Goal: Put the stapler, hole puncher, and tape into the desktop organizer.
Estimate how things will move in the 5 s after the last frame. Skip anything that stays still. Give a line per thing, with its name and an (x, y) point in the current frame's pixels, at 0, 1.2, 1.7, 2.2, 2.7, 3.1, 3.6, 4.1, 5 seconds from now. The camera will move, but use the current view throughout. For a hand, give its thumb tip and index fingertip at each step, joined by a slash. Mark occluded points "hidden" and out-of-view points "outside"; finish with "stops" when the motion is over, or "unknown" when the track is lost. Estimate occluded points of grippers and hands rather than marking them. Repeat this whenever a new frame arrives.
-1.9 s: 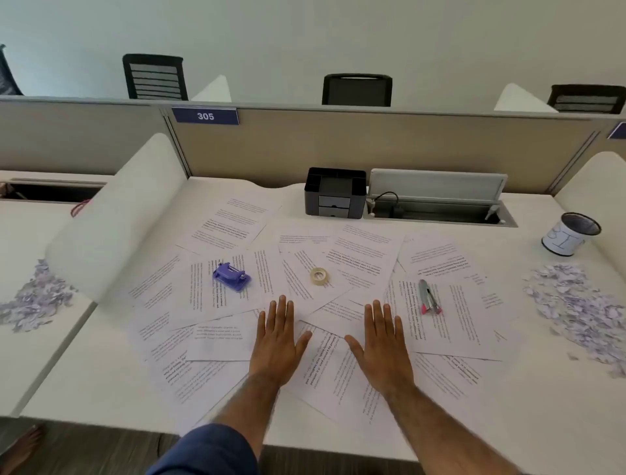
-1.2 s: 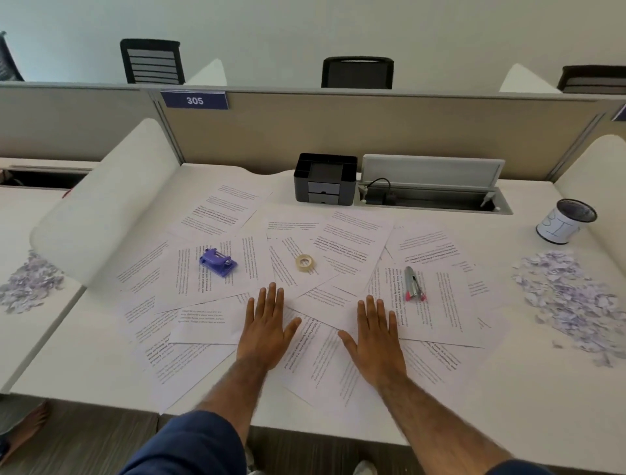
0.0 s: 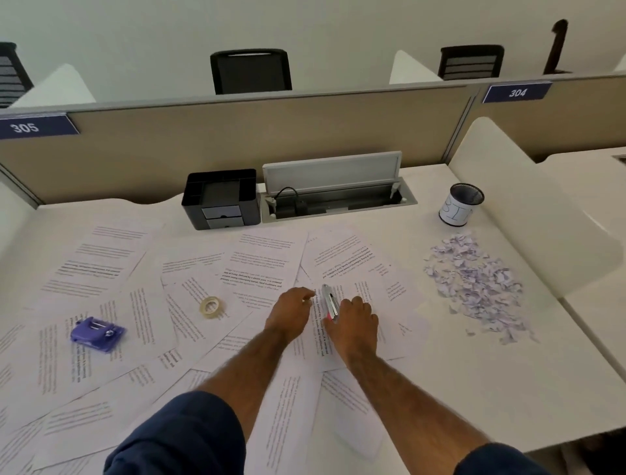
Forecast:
grey and red stapler: (330, 303) (219, 248) (192, 185) (188, 193) (191, 196) stops
left hand: (308, 298)/(312, 292) (203, 258)/(214, 257) (184, 268)/(168, 253) (183, 274)/(164, 255) (184, 275)/(164, 256) (185, 275)/(164, 256) (127, 308)/(118, 287) (57, 339)/(50, 315) (54, 325)/(54, 340)
right hand: (325, 312)/(341, 307) (221, 256)/(215, 233) (196, 182)/(192, 173) (185, 201)/(186, 191) (184, 208)/(189, 195) (188, 218)/(194, 208) (171, 309)/(174, 286) (106, 340)/(120, 314) (88, 343)/(91, 331)

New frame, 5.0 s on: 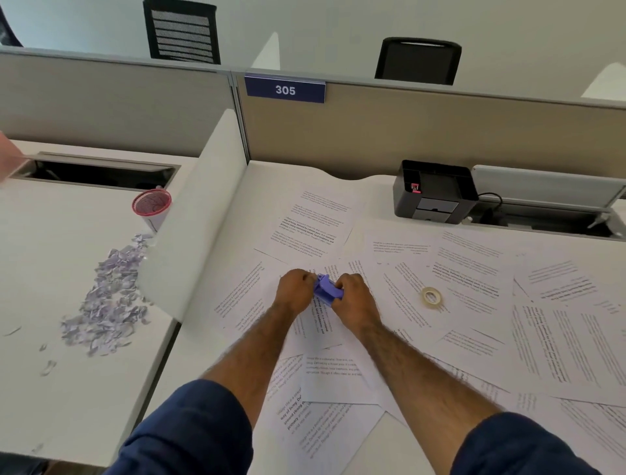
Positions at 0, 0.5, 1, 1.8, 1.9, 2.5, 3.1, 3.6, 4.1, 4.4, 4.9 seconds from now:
purple hole puncher: (328, 289) (334, 289) (361, 271) (492, 200) (499, 189) (479, 184) (463, 194) (470, 193) stops
roll of tape: (431, 297) (431, 297) (431, 297) (431, 297) (431, 297) (431, 297) (431, 297) (431, 297) (431, 298) (429, 291) (443, 269)
left hand: (308, 277)/(311, 291) (321, 275)/(323, 283) (340, 270)/(348, 270) (417, 266)/(406, 245) (418, 270)/(406, 246) (424, 269)/(408, 245) (420, 270)/(409, 244) (419, 270)/(408, 245) (411, 278)/(410, 256) (427, 277)/(426, 276) (435, 260)/(438, 260)
right hand: (333, 301)/(337, 291) (338, 294)/(342, 285) (369, 276)/(375, 257) (507, 196)/(501, 187) (513, 184)/(508, 175) (496, 175)/(485, 170) (478, 191)/(466, 188) (475, 205)/(468, 194) (427, 307)/(431, 279) (432, 299)/(433, 283) (440, 268)/(444, 257)

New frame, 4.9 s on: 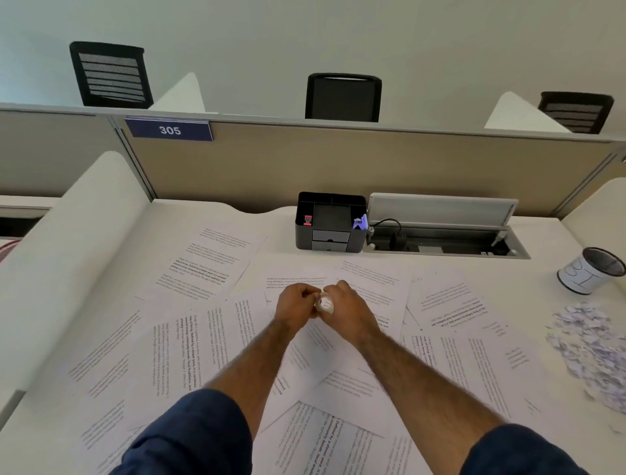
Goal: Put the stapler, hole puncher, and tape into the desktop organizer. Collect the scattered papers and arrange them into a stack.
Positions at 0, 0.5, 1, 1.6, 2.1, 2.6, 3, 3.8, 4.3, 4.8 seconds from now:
roll of tape: (325, 305) (331, 229) (332, 218) stops
left hand: (315, 296)/(319, 296) (318, 226)/(328, 226) (311, 233)/(300, 209) (310, 289)/(292, 267) (313, 301)/(294, 276) (325, 350)/(303, 314) (346, 408)/(327, 354) (432, 423)/(400, 377) (437, 421)/(403, 374) (413, 401)/(382, 357)
right hand: (315, 306)/(323, 292) (327, 235)/(334, 228) (326, 224)/(336, 213) (322, 221)/(332, 212) (328, 283)/(336, 270) (346, 359)/(366, 336) (369, 426)/(394, 392) (459, 439)/(470, 404) (454, 430)/(469, 401) (443, 405)/(444, 366)

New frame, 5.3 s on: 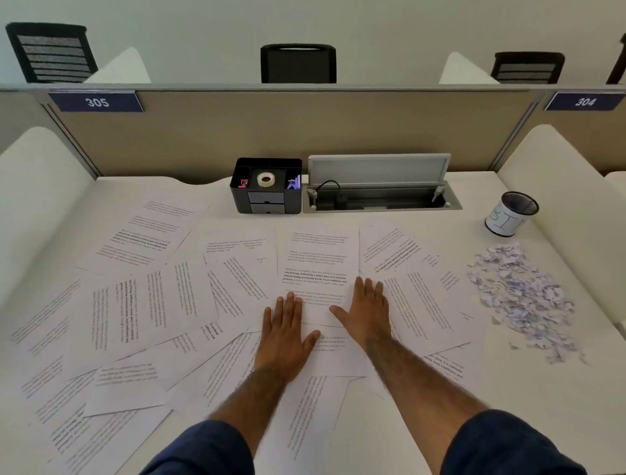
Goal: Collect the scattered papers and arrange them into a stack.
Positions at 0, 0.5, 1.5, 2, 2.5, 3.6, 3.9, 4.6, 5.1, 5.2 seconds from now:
bunch of printed papers: (318, 272) (319, 271) (320, 321) (320, 323) (308, 317) (318, 323) stops
left hand: (317, 329)/(295, 296) (318, 330)/(296, 297) (307, 326)/(287, 296) (317, 315)/(289, 288) (296, 326)/(280, 298) (290, 323)/(274, 297) (299, 324)/(271, 293) (299, 314)/(270, 295) (280, 300)/(278, 306) (287, 302)/(287, 302)
right hand: (333, 303)/(363, 276) (337, 266)/(366, 262) (347, 305)/(362, 305) (349, 303)/(357, 306) (344, 304)/(348, 300) (345, 311)/(344, 312) (337, 304)/(352, 303) (343, 316)/(349, 311) (372, 313)/(369, 301) (368, 313)/(360, 302)

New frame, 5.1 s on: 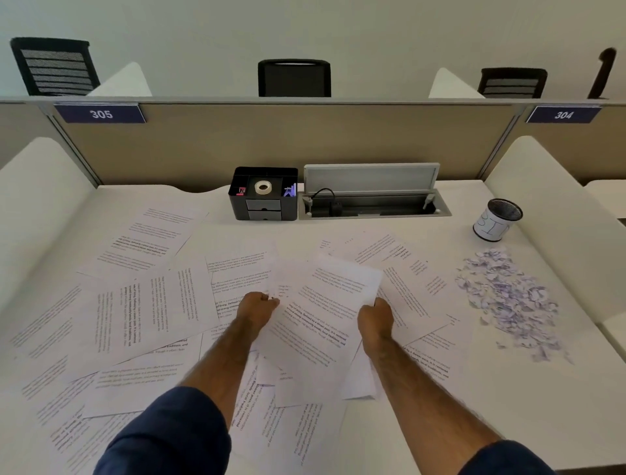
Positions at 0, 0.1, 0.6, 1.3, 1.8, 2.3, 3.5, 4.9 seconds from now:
bunch of printed papers: (316, 325) (314, 326) (315, 314) (322, 261) (329, 273) (348, 265) (364, 317) (353, 314)
left hand: (276, 302)/(274, 309) (283, 305)/(283, 305) (285, 296)/(285, 291) (297, 265)/(295, 251) (302, 272)/(297, 259) (323, 274)/(323, 263) (347, 296)/(313, 269) (328, 260)/(324, 273)
right hand: (365, 314)/(362, 303) (361, 314)/(354, 304) (342, 315)/(344, 306) (350, 260)/(351, 244) (356, 258)/(358, 243) (369, 276)/(372, 267) (403, 333)/(445, 333) (383, 328)/(426, 318)

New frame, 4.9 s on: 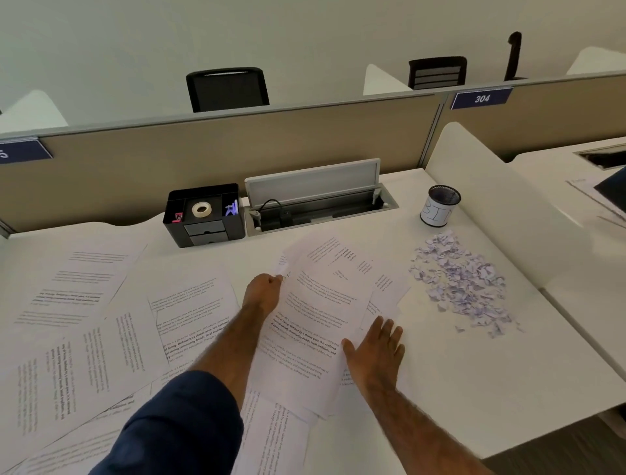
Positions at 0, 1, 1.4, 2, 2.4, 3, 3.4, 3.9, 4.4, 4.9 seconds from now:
bunch of printed papers: (313, 328) (317, 329) (315, 327) (242, 310) (202, 306) (218, 265) (231, 260) (234, 279) (214, 283) (246, 329)
left hand: (279, 276)/(278, 290) (273, 299)/(273, 298) (285, 323)/(281, 314) (204, 313)/(202, 301) (163, 320)/(159, 315) (157, 313)/(157, 285) (133, 290)/(143, 286) (129, 308)/(154, 297) (167, 286)/(185, 283) (199, 342)/(202, 337)
right hand: (345, 336)/(386, 317) (344, 321)/(380, 307) (346, 316)/(380, 307) (349, 318)/(369, 312) (341, 318)/(356, 311) (263, 286)/(264, 267) (274, 272)/(281, 250) (282, 272)/(279, 260) (259, 266)/(259, 257) (281, 316)/(279, 308)

